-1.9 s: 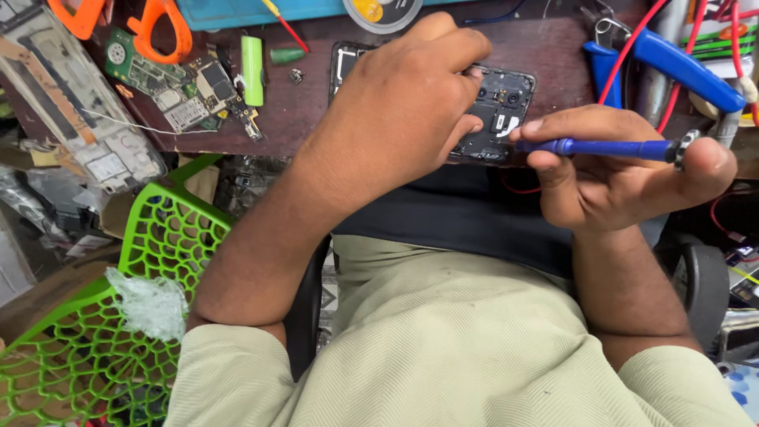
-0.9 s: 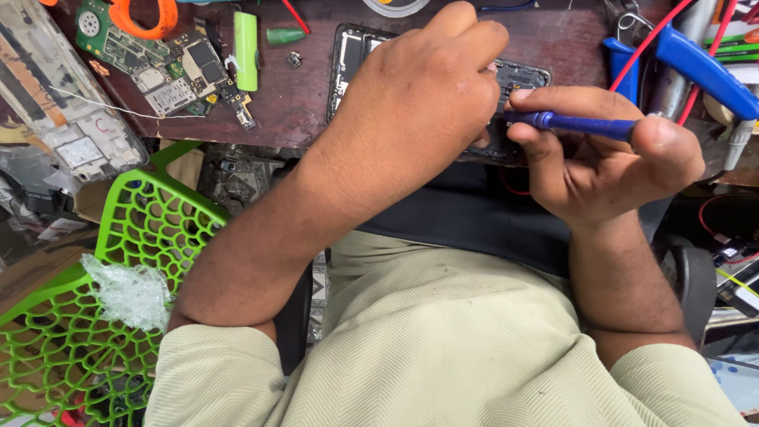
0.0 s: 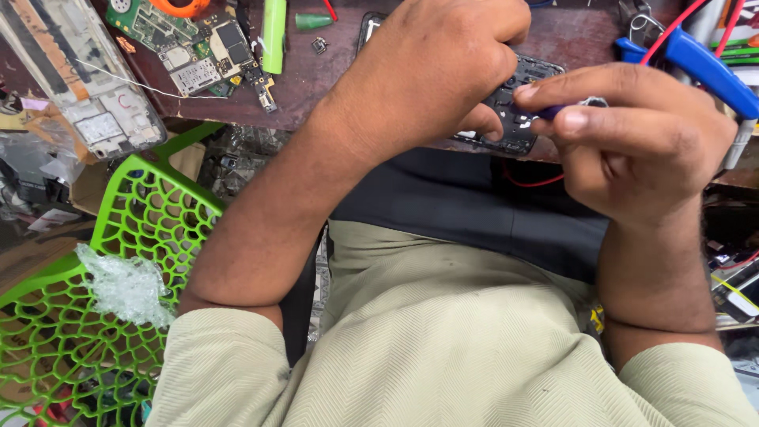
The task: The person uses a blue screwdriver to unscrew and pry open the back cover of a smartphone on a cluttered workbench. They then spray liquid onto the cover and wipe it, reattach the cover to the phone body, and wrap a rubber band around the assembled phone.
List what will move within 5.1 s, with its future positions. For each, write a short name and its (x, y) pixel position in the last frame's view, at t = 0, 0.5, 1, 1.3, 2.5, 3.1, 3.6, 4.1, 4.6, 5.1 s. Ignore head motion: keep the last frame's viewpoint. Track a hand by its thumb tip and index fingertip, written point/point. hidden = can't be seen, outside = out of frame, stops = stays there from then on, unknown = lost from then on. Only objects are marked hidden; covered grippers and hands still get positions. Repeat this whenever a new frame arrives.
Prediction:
blue screwdriver: (560, 111) (527, 100) (527, 95) (511, 92) (635, 113) (606, 178) (570, 180) (572, 158) (571, 162) (585, 156)
black smartphone body with exposed internals: (457, 83) (451, 83) (447, 80) (447, 79) (440, 87) (440, 89) (442, 85) stops
left hand: (491, 132)/(477, 80) (482, 129)/(474, 77) (481, 126)/(475, 80) (486, 119)/(493, 64) (479, 144)/(486, 71) (485, 148)/(491, 69) (488, 144)/(490, 73) (487, 129)/(498, 65) (489, 136)/(495, 67) (495, 134)/(498, 64)
right hand: (550, 99)/(572, 95) (556, 95)/(547, 96) (556, 94)/(542, 80) (553, 94)/(536, 82) (633, 129)/outside (602, 188)/(670, 182) (516, 194)/(550, 192) (564, 172)/(597, 156) (550, 190)/(600, 170) (561, 163)/(623, 155)

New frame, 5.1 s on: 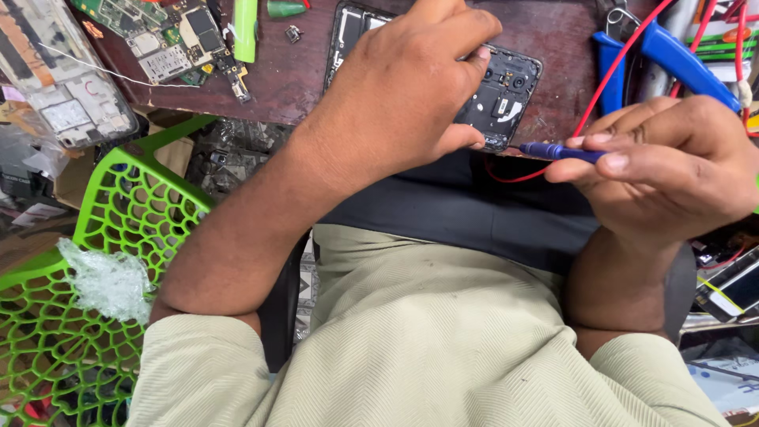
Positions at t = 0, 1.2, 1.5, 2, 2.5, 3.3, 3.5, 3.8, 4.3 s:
blue screwdriver: (567, 153) (597, 128) (576, 113) (547, 104) (553, 105) (673, 89) (629, 98) (613, 114) (609, 115)
left hand: (479, 130)/(482, 59) (479, 134)/(477, 67) (481, 135)/(480, 67) (481, 134)/(479, 65) (476, 136)/(478, 67) (462, 144)/(473, 69) (456, 148)/(469, 68) stops
right hand: (543, 160)/(604, 152) (567, 130)/(682, 136) (542, 111)/(612, 102) (543, 107)/(577, 88) (544, 109)/(583, 100) (668, 85)/(755, 64) (644, 108)/(738, 82) (625, 131)/(720, 101) (619, 128)/(717, 95)

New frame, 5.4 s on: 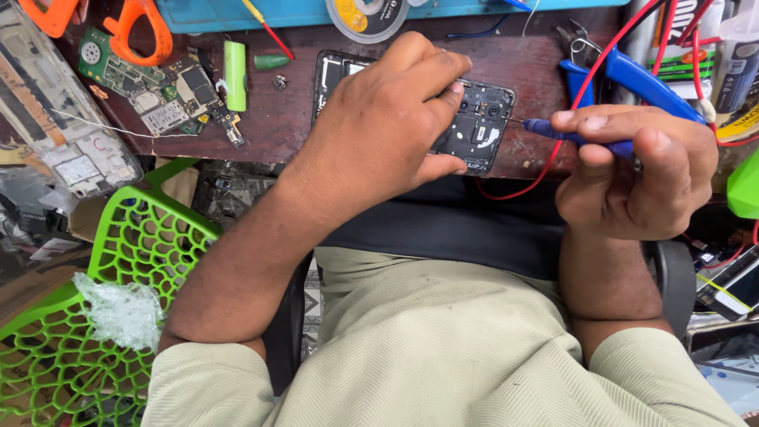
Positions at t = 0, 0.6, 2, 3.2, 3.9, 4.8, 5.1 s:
blue screwdriver: (581, 136) (590, 126) (643, 177) (610, 132) (625, 126) (636, 116) (639, 122)
left hand: (453, 166)/(455, 92) (455, 167)/(459, 91) (500, 159)/(495, 147) (464, 177)/(476, 83) (478, 170)/(495, 92) (504, 135)/(505, 105) (507, 128)/(493, 122)
right hand: (586, 142)/(654, 123) (587, 134)/(661, 110) (604, 185)/(706, 167) (588, 129)/outside (596, 125)/outside (597, 119)/outside (598, 123)/outside

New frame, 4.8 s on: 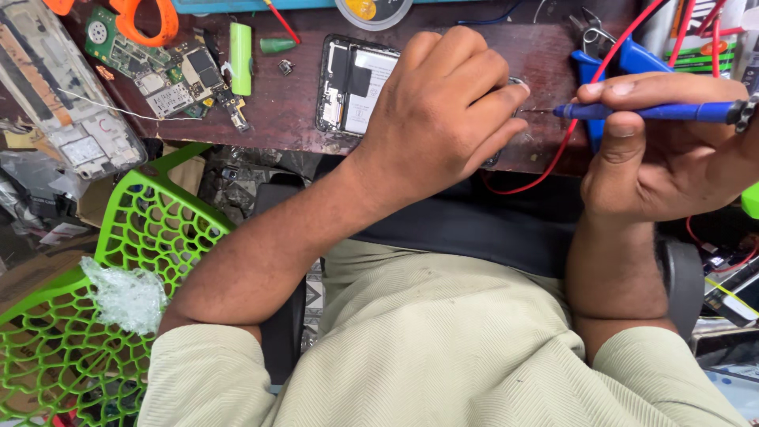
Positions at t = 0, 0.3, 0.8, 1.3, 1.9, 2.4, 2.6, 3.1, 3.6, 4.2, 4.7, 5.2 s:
blue screwdriver: (650, 111) (653, 118) (660, 127) (633, 136) (626, 142) (618, 115) (609, 113) (576, 107) (574, 120) (585, 104) (588, 103) (641, 86)
left hand: (512, 128)/(515, 98) (515, 122)/(502, 114) (503, 115)/(511, 108) (505, 121)/(502, 117) (506, 138)/(507, 94) (445, 89)/(480, 66) (449, 87)/(481, 70) (458, 93)/(477, 83) (449, 107)/(435, 115) (438, 127)/(428, 127) (442, 124)/(432, 124) (449, 118)/(432, 123)
right hand: (608, 114)/outside (610, 119)/outside (610, 128)/outside (592, 139)/outside (590, 137)/outside (580, 123)/(723, 104) (572, 121)/(697, 101) (549, 117)/(617, 88) (548, 140)/(602, 105) (558, 122)/(617, 97) (559, 124)/(630, 92) (570, 98)/(651, 61)

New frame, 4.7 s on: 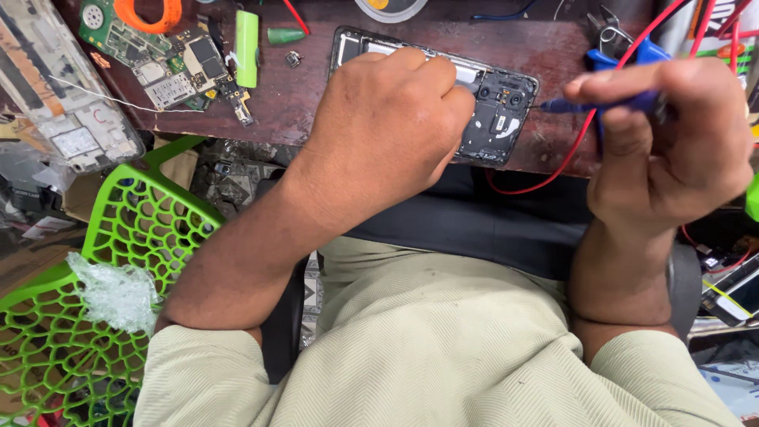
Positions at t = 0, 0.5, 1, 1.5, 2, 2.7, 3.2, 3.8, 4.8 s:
blue screwdriver: (599, 103) (653, 87) (577, 70) (546, 72) (530, 82) (527, 73) (569, 106) (508, 117) (554, 128)
left hand: (448, 121)/(439, 121) (455, 116)/(438, 120) (460, 116)/(442, 119) (461, 114)/(443, 116) (466, 116)/(447, 116) (451, 125)/(437, 121) (454, 125)/(441, 122) (456, 120)/(441, 119) (471, 129)/(447, 104)
right hand: (567, 124)/(643, 93) (580, 97)/(665, 62) (540, 68)/(612, 34) (531, 82)/(570, 61) (517, 98)/(552, 59) (535, 72)/(612, 28) (545, 112)/(652, 66) (526, 105)/(540, 108) (516, 131)/(540, 130)

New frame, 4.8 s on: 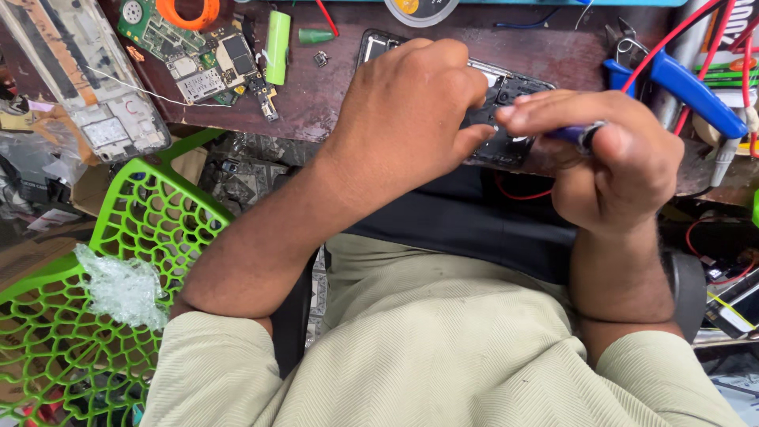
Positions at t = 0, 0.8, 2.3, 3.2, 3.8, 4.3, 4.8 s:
blue screwdriver: (569, 134) (534, 117) (618, 54) (639, 51) (654, 102) (581, 110) (567, 94)
black smartphone body with exposed internals: (451, 98) (451, 98) (441, 98) (436, 101) (443, 95) (436, 99) (433, 102)
left hand: (484, 134)/(461, 109) (488, 132)/(465, 100) (475, 152)/(454, 117) (467, 153)/(441, 121) (506, 138)/(452, 122) (504, 140)/(461, 121) (494, 145)/(458, 122)
right hand: (530, 137)/(557, 135) (546, 116)/(572, 109) (606, 51)/outside (648, 48)/outside (642, 84)/(731, 46) (529, 132)/(564, 53) (522, 130)/(541, 54)

